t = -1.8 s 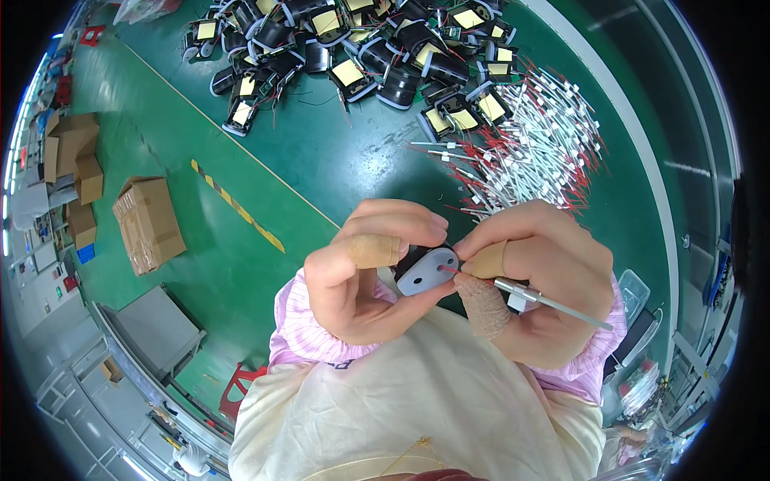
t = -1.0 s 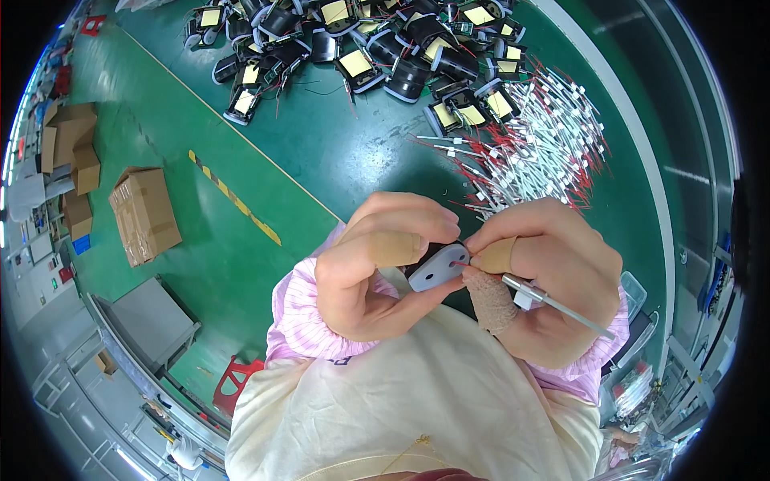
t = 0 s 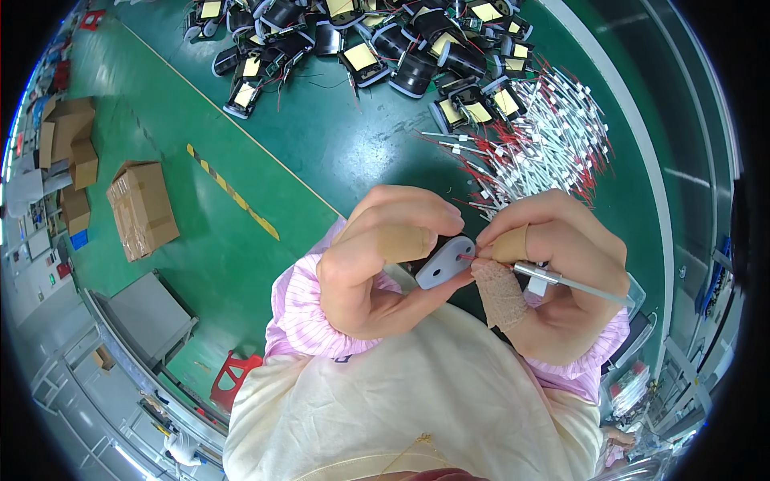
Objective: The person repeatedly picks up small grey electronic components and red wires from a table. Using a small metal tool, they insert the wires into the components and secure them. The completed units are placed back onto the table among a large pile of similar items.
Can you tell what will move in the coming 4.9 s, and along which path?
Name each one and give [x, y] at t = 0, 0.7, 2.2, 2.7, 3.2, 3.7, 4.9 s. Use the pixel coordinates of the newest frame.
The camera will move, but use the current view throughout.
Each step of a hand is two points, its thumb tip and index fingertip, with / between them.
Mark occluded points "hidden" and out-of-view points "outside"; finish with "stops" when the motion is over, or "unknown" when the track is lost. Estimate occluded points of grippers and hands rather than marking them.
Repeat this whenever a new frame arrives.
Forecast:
black component with grey end cap: [443, 260] [433, 264] [433, 250] [439, 240] [428, 233] [446, 234] hidden
metal rod with red wires: [559, 279] [552, 298] [508, 257] [490, 234] [492, 227] [481, 229] hidden
left hand: [472, 272]/[435, 247] [467, 275]/[419, 254] [456, 251]/[444, 217] [460, 268]/[462, 211] [448, 275]/[445, 201] [453, 249]/[448, 213] [233, 465]/outside
right hand: [486, 259]/[492, 253] [477, 262]/[488, 259] [471, 280]/[486, 246] [482, 246]/[483, 227] [476, 237]/[485, 220] [470, 229]/[483, 226] [545, 163]/[555, 147]

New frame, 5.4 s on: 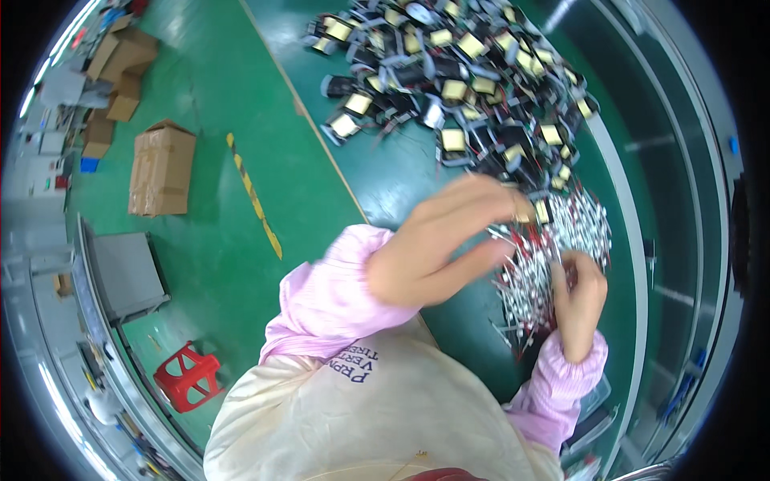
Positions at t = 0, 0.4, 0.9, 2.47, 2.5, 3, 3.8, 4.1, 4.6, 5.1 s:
black component with grey end cap: hidden hidden [482, 175] [493, 258] [494, 258] [496, 265] [502, 277] [498, 285] [491, 291] [477, 273]
metal rod with red wires: hidden hidden [566, 261] [522, 292] [523, 292] [525, 301] [566, 306] [567, 311] [570, 318] [588, 290]
black component with grey end cap: [454, 144] [453, 152] [442, 158] stops
left hand: [496, 256]/[523, 210] [459, 188]/[487, 154] [475, 205]/[490, 174] [512, 300]/[495, 283] [511, 301]/[495, 284] [513, 308]/[495, 295] [516, 314]/[519, 308] [512, 320]/[515, 314] [501, 320]/[514, 313] [475, 277]/[488, 240]
right hand: [559, 267]/[567, 260] [582, 264]/[585, 260] [569, 272]/[570, 269] [529, 298]/[533, 300] [529, 298]/[532, 301] [530, 305]/[532, 306] [522, 322]/[537, 288] [518, 313]/[528, 310] [519, 318]/[527, 313] [545, 284]/[548, 278]

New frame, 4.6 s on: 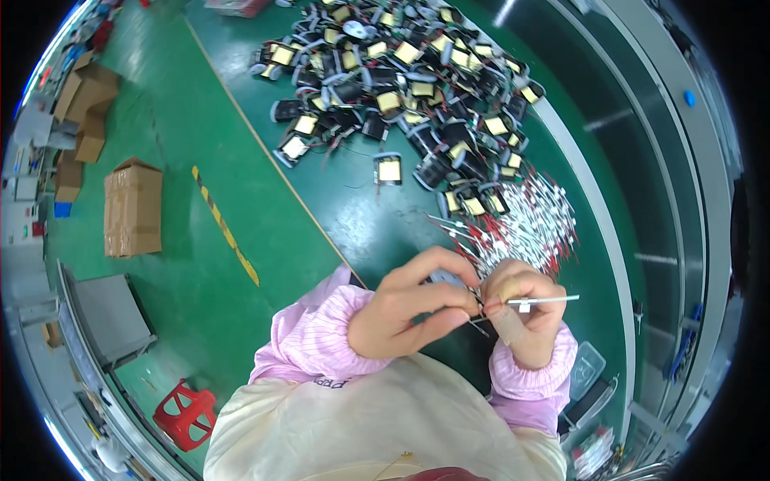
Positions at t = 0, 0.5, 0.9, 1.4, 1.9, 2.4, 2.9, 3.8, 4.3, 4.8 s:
black component with grey end cap: [446, 286] [484, 257] [513, 256] [517, 249] [519, 241] [513, 235] [481, 235] [458, 236] [463, 247] [522, 204]
metal rod with red wires: [534, 301] [549, 270] [541, 303] [533, 338] [524, 341] [509, 341] [498, 295] [461, 287] [453, 289] [542, 232]
left hand: [461, 313]/[474, 304] [428, 275]/[437, 238] [454, 311]/[452, 249] [460, 318]/[455, 270] [464, 317]/[451, 274] [462, 314]/[446, 275] [451, 303]/[442, 255] [430, 309]/[432, 258] [437, 296]/[439, 267] [403, 202]/[400, 170]
right hand: [482, 308]/[489, 303] [502, 272]/[503, 265] [484, 299]/[491, 290] [473, 315]/[490, 307] [467, 318]/[485, 306] [460, 315]/[476, 301] [453, 306]/[476, 281] [453, 296]/[468, 291] [443, 299]/[460, 302] [542, 232]/[535, 243]

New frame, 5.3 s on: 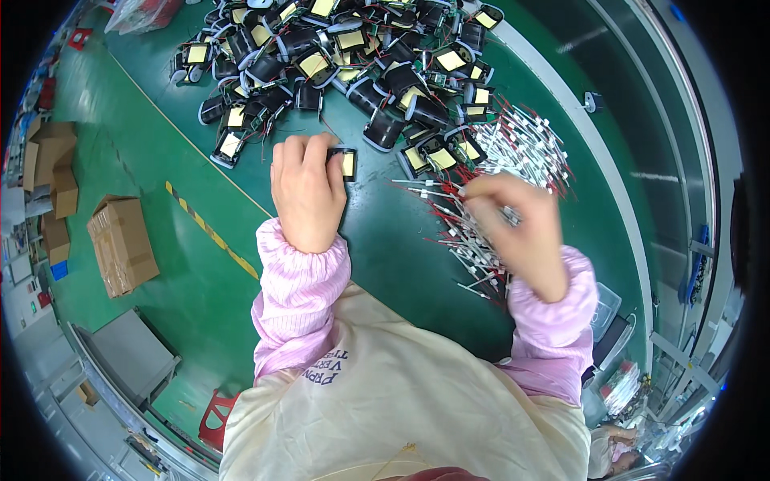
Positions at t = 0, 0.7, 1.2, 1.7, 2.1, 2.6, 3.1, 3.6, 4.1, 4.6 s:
black component with grey end cap: [340, 164] [275, 228] [346, 247] [359, 254] [332, 253] [362, 273] [387, 293] [391, 292] [399, 289] [403, 289]
metal rod with red wires: hidden [430, 223] [421, 268] [424, 291] [469, 277] [526, 281] [509, 310] [507, 315] [502, 315] [500, 313]
left hand: [330, 160]/[329, 140] [292, 235]/[256, 229] [393, 269]/[385, 252] [392, 292]/[393, 281] [390, 298]/[394, 289] [409, 303]/[410, 268] [401, 285]/[365, 224] [419, 287]/[393, 239] [426, 286]/[402, 231] [426, 286]/[408, 241]
right hand: [471, 202]/[469, 193] [425, 233]/[431, 217] [423, 284]/[427, 260] [429, 300]/[434, 286] [428, 323]/[428, 265] [444, 298]/[454, 285] [432, 300]/[437, 287] [436, 299]/[440, 288] [433, 296]/[443, 287] [433, 292]/[446, 288]

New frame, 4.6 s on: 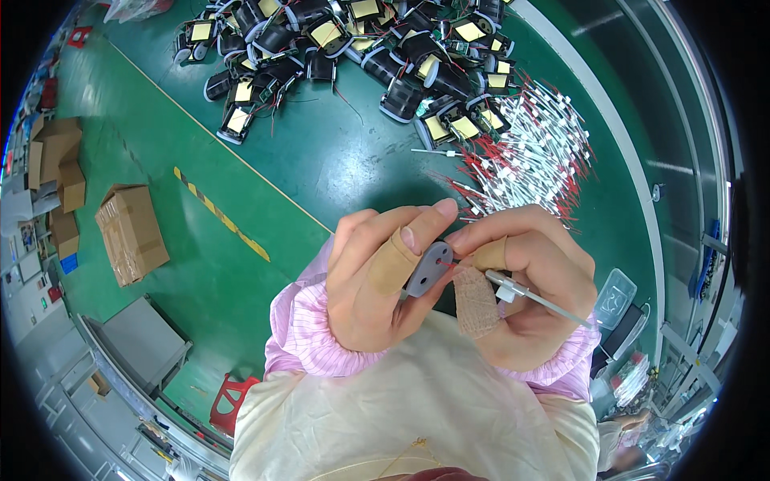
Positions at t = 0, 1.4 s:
black component with grey end cap: [427, 268] [435, 285]
left hand: [447, 265]/[433, 214] [477, 281]/[394, 270]
right hand: [457, 271]/[473, 267] [468, 284]/[476, 279]

